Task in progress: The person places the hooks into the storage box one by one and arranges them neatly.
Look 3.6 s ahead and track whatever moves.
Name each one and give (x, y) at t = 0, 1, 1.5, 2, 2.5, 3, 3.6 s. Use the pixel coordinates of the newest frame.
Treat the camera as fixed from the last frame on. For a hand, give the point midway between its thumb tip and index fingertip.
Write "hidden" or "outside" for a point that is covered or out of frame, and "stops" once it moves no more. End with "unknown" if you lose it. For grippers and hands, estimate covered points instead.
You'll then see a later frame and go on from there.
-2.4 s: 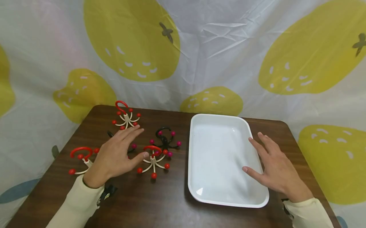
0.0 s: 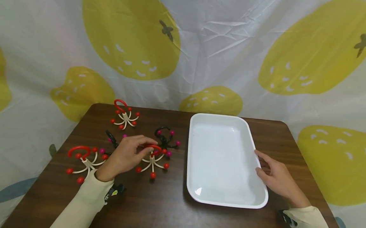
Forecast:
red and cream multi-prong hook: (152, 160) (155, 156) (160, 151) (171, 146) (187, 141) (196, 137) (209, 131)
left hand: (160, 146) (161, 140) (167, 135) (179, 129) (194, 124) (206, 121) (219, 115)

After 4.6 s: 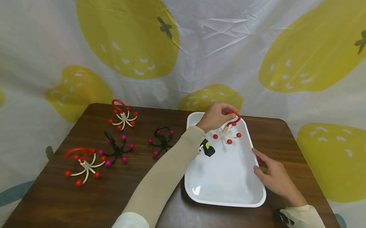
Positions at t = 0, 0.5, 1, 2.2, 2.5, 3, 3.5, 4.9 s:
left hand: (236, 114) (239, 117) (239, 119) (237, 113) (234, 114) (224, 115) (203, 116) (170, 122)

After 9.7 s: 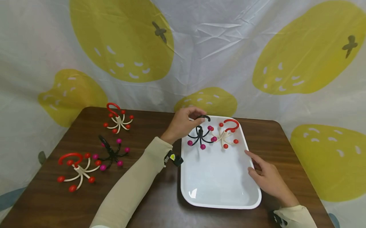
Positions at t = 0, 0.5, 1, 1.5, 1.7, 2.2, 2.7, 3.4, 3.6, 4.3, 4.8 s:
left hand: (206, 117) (205, 119) (205, 120) (204, 121) (204, 121) (199, 118) (195, 117) (184, 115) (177, 115) (147, 115) (128, 119)

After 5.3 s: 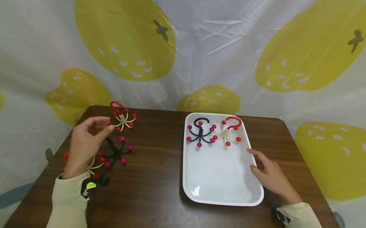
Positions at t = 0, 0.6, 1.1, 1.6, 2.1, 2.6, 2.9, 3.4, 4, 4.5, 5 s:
black hook with pink ball tips: (115, 150) (115, 150) (115, 150) (117, 149) (118, 150) (122, 152) (125, 151) (128, 150) (133, 148) (142, 144) (154, 140)
left hand: (119, 122) (117, 127) (118, 129) (122, 132) (122, 133) (125, 134) (127, 133) (128, 130) (135, 128) (144, 123) (156, 120)

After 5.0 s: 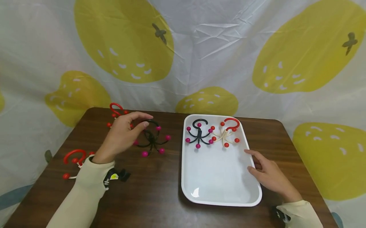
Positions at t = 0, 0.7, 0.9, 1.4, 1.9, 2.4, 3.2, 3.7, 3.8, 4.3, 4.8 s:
black hook with pink ball tips: (152, 139) (171, 138) (177, 138) (191, 142) (204, 147) (215, 150) (224, 153) (227, 155) stops
left hand: (155, 121) (174, 120) (179, 119) (194, 123) (209, 129) (220, 133) (231, 138) (235, 141) stops

